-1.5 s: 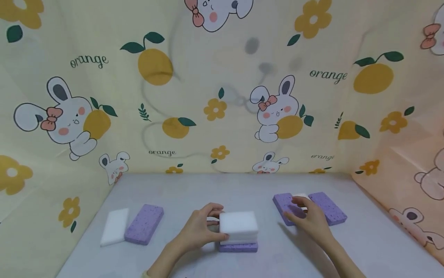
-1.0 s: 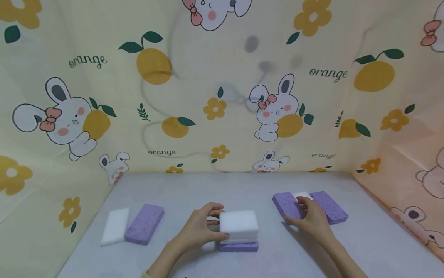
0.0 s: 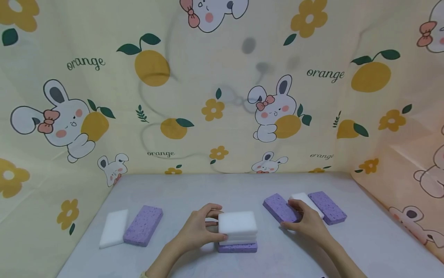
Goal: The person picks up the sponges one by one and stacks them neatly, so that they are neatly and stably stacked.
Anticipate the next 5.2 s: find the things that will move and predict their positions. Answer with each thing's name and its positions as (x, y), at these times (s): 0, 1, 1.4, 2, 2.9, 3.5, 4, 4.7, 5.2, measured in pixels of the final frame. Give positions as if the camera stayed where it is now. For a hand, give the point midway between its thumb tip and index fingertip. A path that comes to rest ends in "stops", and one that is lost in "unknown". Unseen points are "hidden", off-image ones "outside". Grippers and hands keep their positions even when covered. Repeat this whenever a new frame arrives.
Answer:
purple sponge: (280, 209) (279, 210) (278, 210) (279, 210) (279, 210) (278, 210) (278, 208) (275, 204) (273, 202)

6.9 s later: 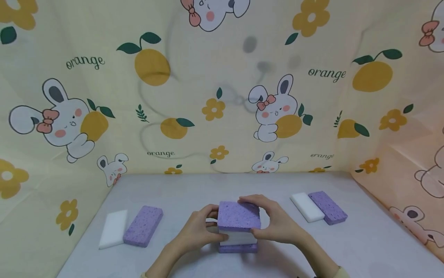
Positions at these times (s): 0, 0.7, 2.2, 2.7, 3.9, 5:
purple sponge: (143, 225) (143, 225) (143, 225) (143, 225) (145, 224) (151, 228)
left hand: (230, 224) (230, 223) (231, 223) (202, 219) (151, 223) (154, 229)

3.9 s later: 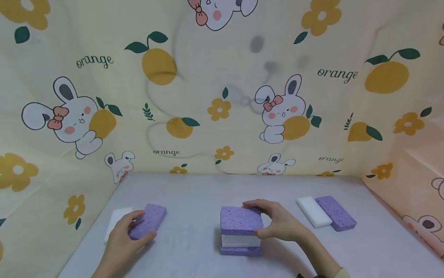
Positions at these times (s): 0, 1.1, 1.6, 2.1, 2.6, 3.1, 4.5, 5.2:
purple sponge: (148, 222) (155, 226) (156, 226) (156, 226) (156, 226) (157, 225) (189, 217) (233, 210)
left hand: (155, 222) (158, 228) (158, 228) (158, 227) (158, 228) (159, 227) (186, 221) (226, 211)

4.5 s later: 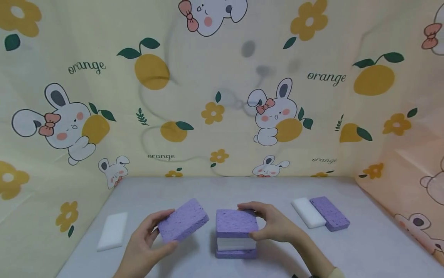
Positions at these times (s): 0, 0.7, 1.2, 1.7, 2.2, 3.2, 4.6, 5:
purple sponge: (183, 221) (227, 212) (237, 215) stops
left hand: (180, 225) (219, 214) (229, 211) stops
right hand: (248, 221) (248, 219) (250, 212) (248, 216) (248, 218) (247, 218) (312, 208) (313, 212)

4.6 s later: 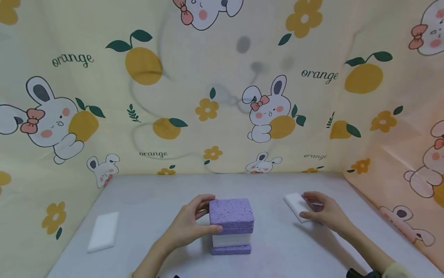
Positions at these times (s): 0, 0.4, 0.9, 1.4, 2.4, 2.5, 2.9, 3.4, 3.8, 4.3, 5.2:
white sponge: (298, 206) (299, 206) (298, 207) (298, 207) (298, 206) (297, 207) (298, 206) (295, 211) (295, 211) (294, 213) (287, 210)
right hand: (305, 203) (306, 207) (305, 209) (306, 208) (306, 209) (306, 209) (305, 209) (304, 210) (304, 213) (304, 213) (298, 210)

